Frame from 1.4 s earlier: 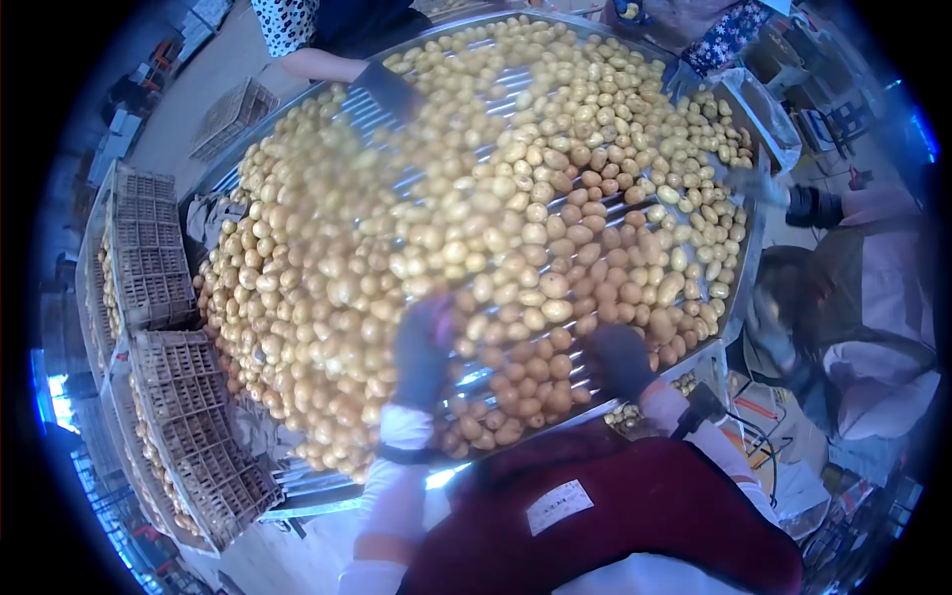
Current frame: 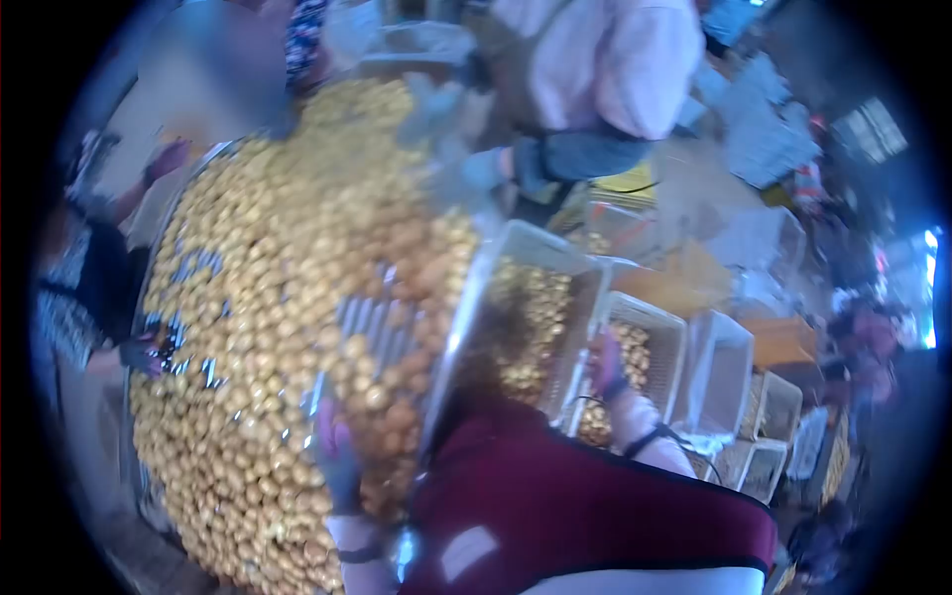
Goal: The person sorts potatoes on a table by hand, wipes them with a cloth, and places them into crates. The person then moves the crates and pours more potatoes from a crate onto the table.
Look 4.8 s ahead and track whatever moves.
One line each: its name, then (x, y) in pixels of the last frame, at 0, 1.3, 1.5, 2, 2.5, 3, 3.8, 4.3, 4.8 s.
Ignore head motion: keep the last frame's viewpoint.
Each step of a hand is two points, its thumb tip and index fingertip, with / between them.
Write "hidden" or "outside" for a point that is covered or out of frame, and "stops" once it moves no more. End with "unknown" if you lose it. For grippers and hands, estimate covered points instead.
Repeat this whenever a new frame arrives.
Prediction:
left hand: (341, 426)/(330, 403) (265, 371)/(232, 357) (287, 409)/(266, 394) (325, 442)/(319, 434) (326, 492)/(319, 483) (326, 529)/(319, 517) (384, 410)/(362, 388) (344, 417)/(327, 394) (285, 419)/(253, 419)
right hand: (602, 332)/(593, 328) (326, 319)/(324, 303) (314, 316)/(316, 300) (350, 326)/(348, 313) (371, 355)/(367, 345) (369, 441)/(351, 434) (389, 389)/(369, 370) (623, 244)/(610, 248) (265, 405)/(250, 387)

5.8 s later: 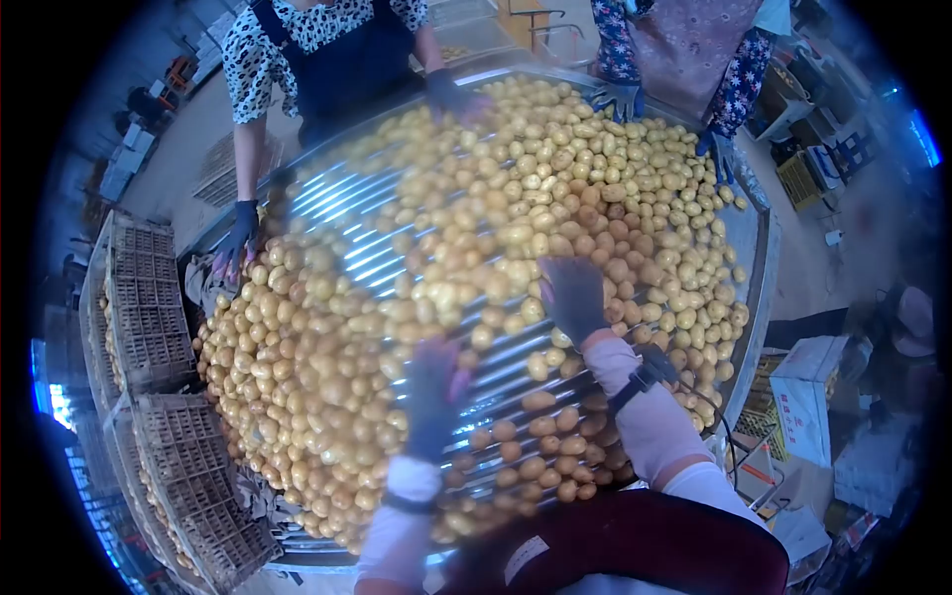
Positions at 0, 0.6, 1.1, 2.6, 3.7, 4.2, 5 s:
left hand: (464, 379)/(452, 343) (531, 451)/(526, 419) (494, 441)/(485, 414) (431, 450)/(448, 446) (385, 520)/(386, 499) (393, 540)/(364, 521) (430, 494)/(413, 473)
right hand: (545, 283)/(546, 268) (493, 300)/(488, 280) (496, 299)/(492, 286) (613, 355)/(616, 339) (701, 521)/(711, 517) (508, 504)/(502, 474) (505, 419)/(498, 396)

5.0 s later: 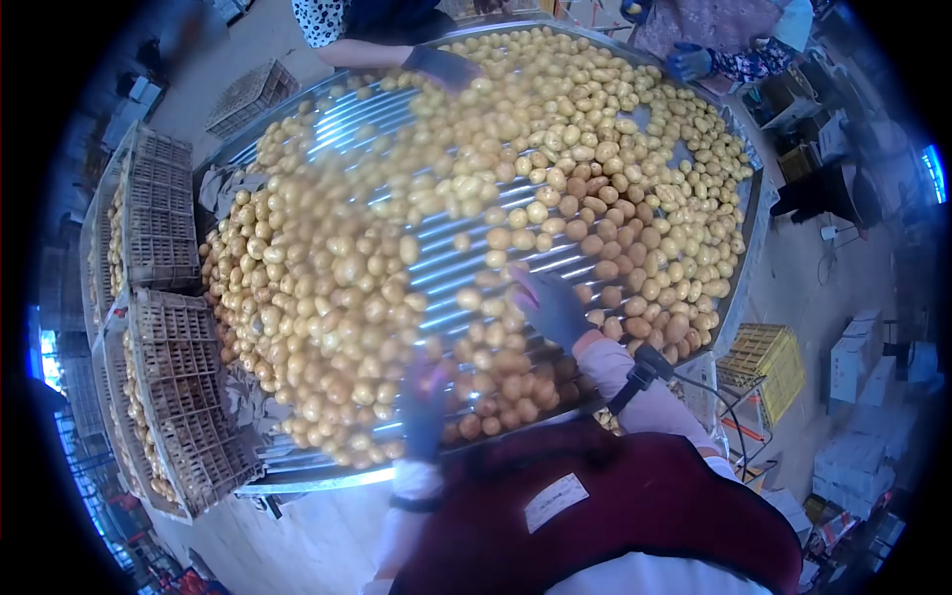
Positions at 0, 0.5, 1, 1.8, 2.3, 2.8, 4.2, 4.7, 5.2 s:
left hand: (438, 371)/(423, 348) (471, 402)/(453, 377) (534, 372)/(537, 349) (669, 483)/(709, 444) (402, 388)/(368, 360) (315, 379)/(289, 371) (528, 378)/(511, 334) (469, 388)/(457, 354) (430, 389)/(405, 361)
right hand: (519, 297)/(515, 273) (515, 329)/(523, 297) (687, 423)/(680, 420) (690, 439)/(682, 440) (735, 428)/(744, 427) (399, 418)/(371, 393) (576, 371)/(600, 340) (555, 400)/(570, 365) (600, 270)/(624, 232)

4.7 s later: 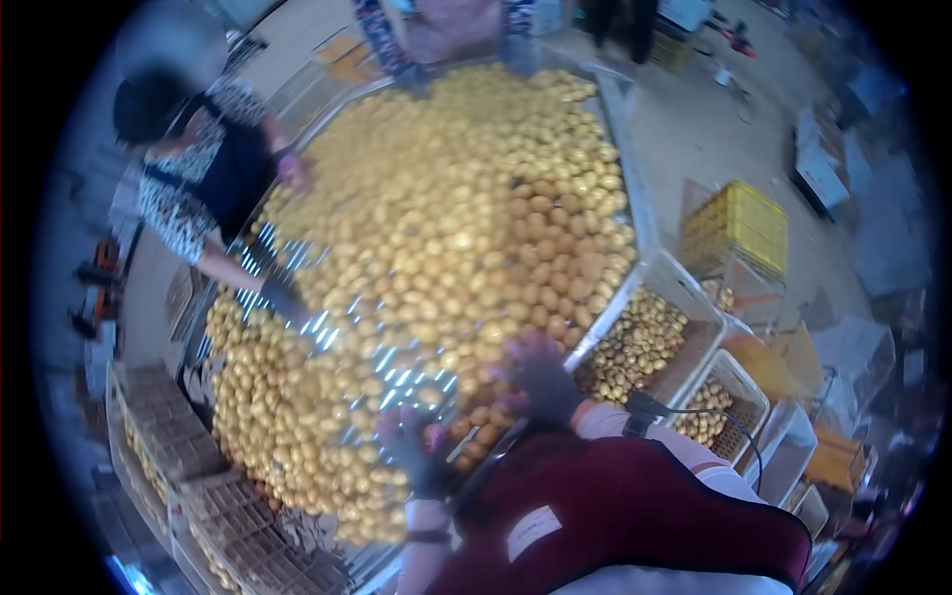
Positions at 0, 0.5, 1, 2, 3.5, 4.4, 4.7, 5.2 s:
left hand: (438, 429)/(405, 407) (411, 445)/(377, 434) (393, 418)/(356, 416) (385, 371)/(374, 362) (464, 448)/(430, 421) (447, 382)/(429, 358) (446, 387)/(438, 366) (458, 354)/(447, 342)
right hand: (502, 399)/(495, 363) (482, 269)/(478, 226) (396, 369)/(377, 355) (374, 356)/(376, 336) (647, 360)/(660, 337) (476, 415)/(460, 404) (479, 337)/(471, 319) (485, 319)/(479, 306)

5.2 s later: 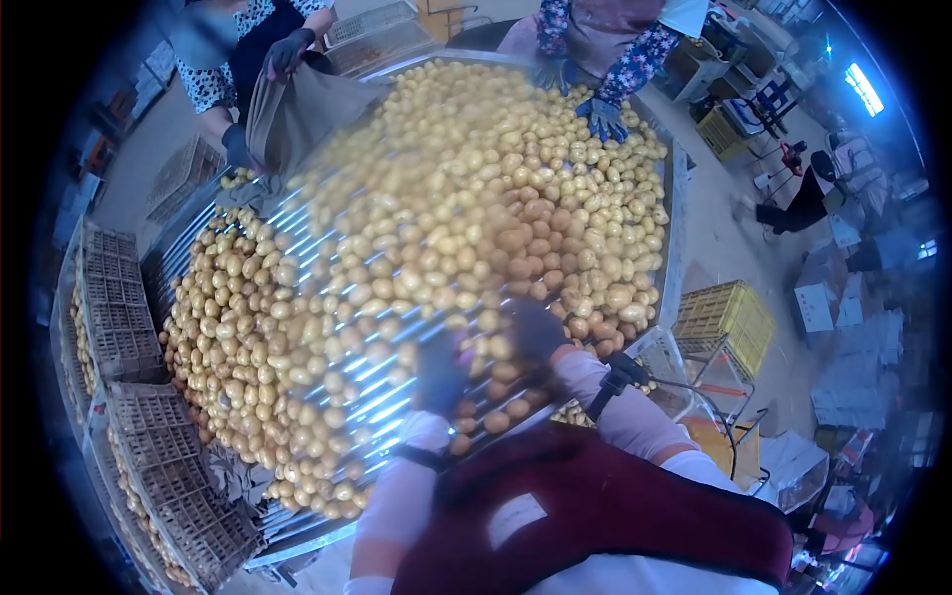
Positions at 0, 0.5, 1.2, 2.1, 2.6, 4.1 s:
grey-brown wiping cloth: (238, 476) (238, 476) (238, 476) (238, 476) (238, 476) (218, 382)
left hand: (472, 352)/(464, 335) (511, 396)/(493, 357) (330, 457)/(296, 460) (251, 437)/(232, 438) (238, 477)/(220, 491) (250, 410)/(250, 410)
right hand: (508, 326)/(506, 311) (584, 315)/(564, 313) (562, 337)/(563, 319) (673, 410)/(692, 410) (421, 333)/(423, 298) (425, 330)/(429, 295)

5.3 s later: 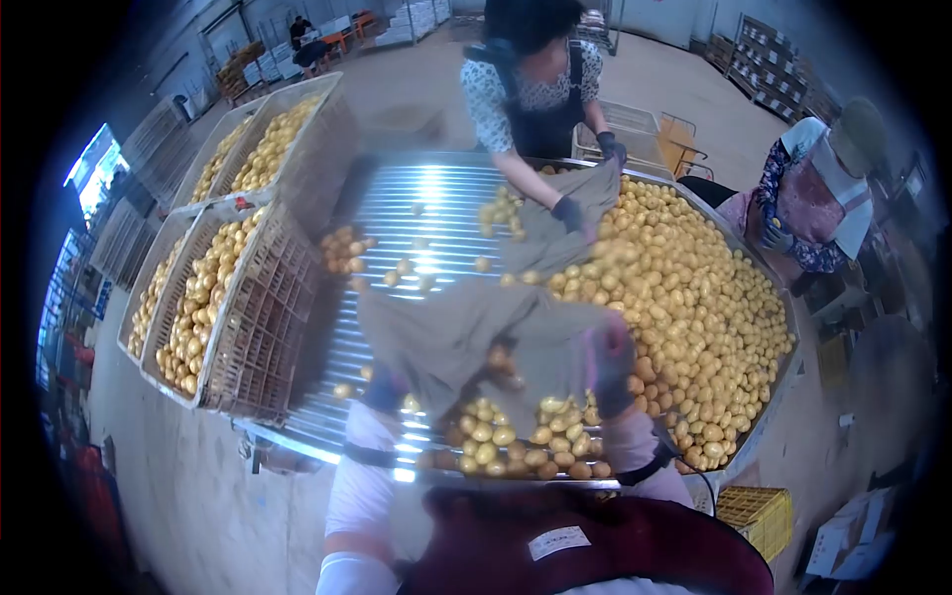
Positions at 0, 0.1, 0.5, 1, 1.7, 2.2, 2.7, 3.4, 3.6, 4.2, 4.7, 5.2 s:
grey-brown wiping cloth: (483, 335) (503, 346) (523, 392) (534, 436) (665, 428) (534, 337) (535, 325) (522, 334) (519, 319) (516, 311) (506, 309) (495, 309)
left hand: (435, 337)/(438, 310) (435, 358)/(435, 326) (362, 377)/(372, 353) (599, 459)/(594, 420) (484, 412)/(482, 393) (373, 300)/(357, 260) (523, 297)/(515, 276) (526, 305)/(523, 296) (511, 322)/(512, 308) (532, 314)/(532, 296) (543, 314)/(534, 289) (473, 352)/(466, 333)
right hand: (589, 330)/(598, 314) (638, 321)/(642, 308) (683, 398)/(682, 381) (568, 394)/(569, 372) (791, 390)/(812, 375) (675, 299)/(700, 277) (562, 321)/(573, 295) (551, 271)/(562, 248) (546, 294)/(556, 268) (551, 301)/(557, 273) (551, 312)/(557, 288) (575, 336)/(578, 329)

